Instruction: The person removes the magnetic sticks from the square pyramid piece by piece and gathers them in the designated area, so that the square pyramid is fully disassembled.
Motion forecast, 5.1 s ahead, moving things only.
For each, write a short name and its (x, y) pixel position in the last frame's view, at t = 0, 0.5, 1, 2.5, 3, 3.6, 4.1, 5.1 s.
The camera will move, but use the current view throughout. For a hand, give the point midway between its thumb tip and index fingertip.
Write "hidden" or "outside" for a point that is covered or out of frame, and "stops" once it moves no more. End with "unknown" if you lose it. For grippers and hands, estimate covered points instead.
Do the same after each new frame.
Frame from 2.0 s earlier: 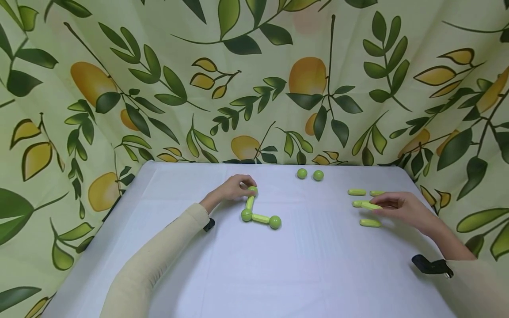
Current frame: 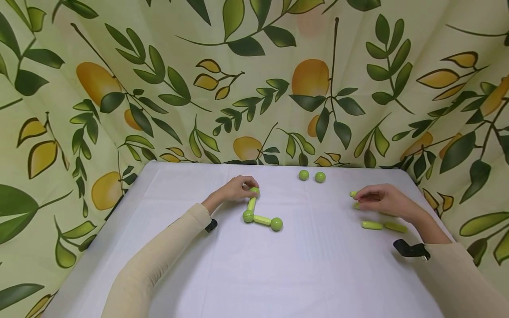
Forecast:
green magnetic ball: (254, 193) (255, 192) (261, 194) (269, 201) (268, 201) (271, 206) (273, 205) (296, 194)
light green magnetic stick: (262, 220) (262, 221) (261, 223) (241, 215) (239, 215) (239, 215) (244, 216) (244, 214)
green magnetic ball: (277, 224) (277, 224) (273, 231) (240, 230) (238, 229) (235, 229) (240, 231) (242, 229)
left hand: (260, 193) (260, 193) (266, 195) (258, 204) (254, 205) (257, 207) (260, 208) (257, 204)
right hand: (362, 205) (332, 197) (309, 197) (285, 198) (269, 203) (272, 208) (275, 208) (299, 195)

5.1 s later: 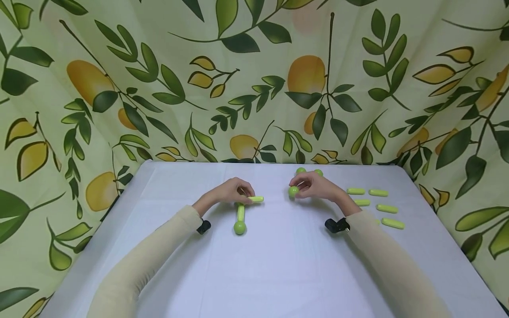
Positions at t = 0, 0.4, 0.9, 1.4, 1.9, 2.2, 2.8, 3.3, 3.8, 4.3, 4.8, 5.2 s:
green magnetic ball: (293, 192) (302, 189) stops
light green magnetic stick: (255, 200) (255, 200) (255, 200) (255, 201) (256, 201) (256, 202) (256, 202) (255, 202) (255, 202) (254, 201) (258, 203) (273, 201)
right hand: (296, 193) (305, 190) (308, 189) (309, 188) (310, 181) (304, 180) (292, 185) (276, 192) (261, 198) (256, 204) (259, 205) (276, 204)

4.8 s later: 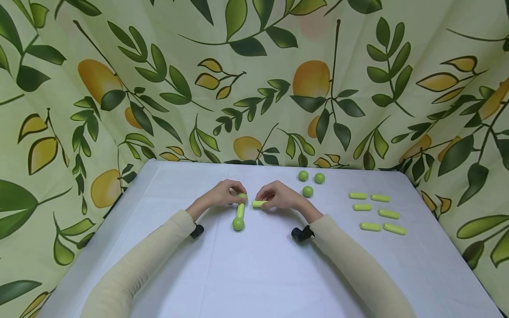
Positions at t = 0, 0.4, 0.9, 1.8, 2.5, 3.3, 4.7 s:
light green magnetic stick: (260, 204) (276, 202) (310, 204) (366, 233) (377, 243) stops
right hand: (262, 207) (278, 205) (312, 207) (371, 236) (380, 247) (376, 240) (328, 211)

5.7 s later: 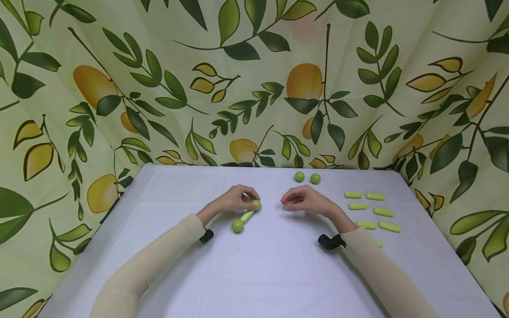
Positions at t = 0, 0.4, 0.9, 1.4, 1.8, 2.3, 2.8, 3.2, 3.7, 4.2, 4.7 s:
green magnetic ball: (256, 205) (262, 210) (263, 213) (264, 215) (264, 214) (264, 216) (268, 216) (277, 215) (313, 202) (323, 194) (321, 192)
left hand: (260, 207) (266, 210) (257, 217) (255, 219) stops
right hand: (287, 207) (283, 209) (277, 209) (272, 212) (264, 216) (264, 219) (268, 219) (278, 217) (315, 203) (325, 196) (322, 193)

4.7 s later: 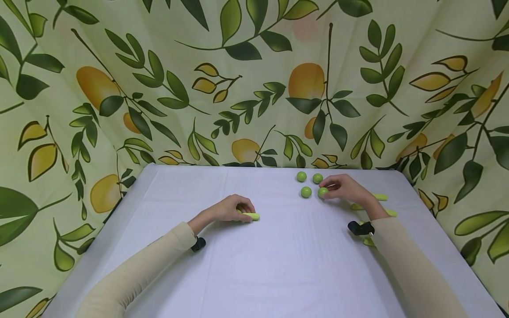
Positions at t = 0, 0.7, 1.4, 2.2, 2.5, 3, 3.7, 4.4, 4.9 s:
left hand: (255, 219) (255, 220) (255, 220) (255, 220) (255, 220) (256, 221) (248, 219) (242, 218) (241, 219)
right hand: (325, 193) (325, 192) (331, 187) (322, 207) (314, 215) (292, 221) (273, 214) (254, 220) (254, 219)

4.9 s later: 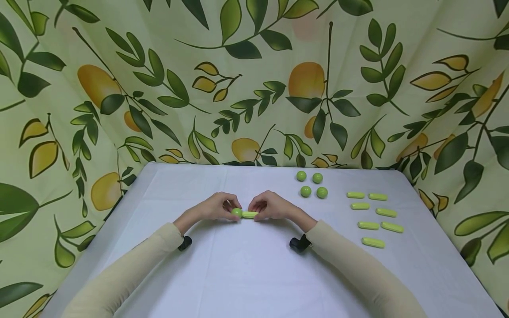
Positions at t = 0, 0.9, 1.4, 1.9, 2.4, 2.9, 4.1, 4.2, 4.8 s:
light green magnetic stick: (250, 215) (251, 216) (267, 211) (294, 209) (321, 213) (360, 220) (400, 242) stops
right hand: (253, 218) (254, 217) (271, 214) (300, 213) (327, 217) (367, 225) (408, 247) stops

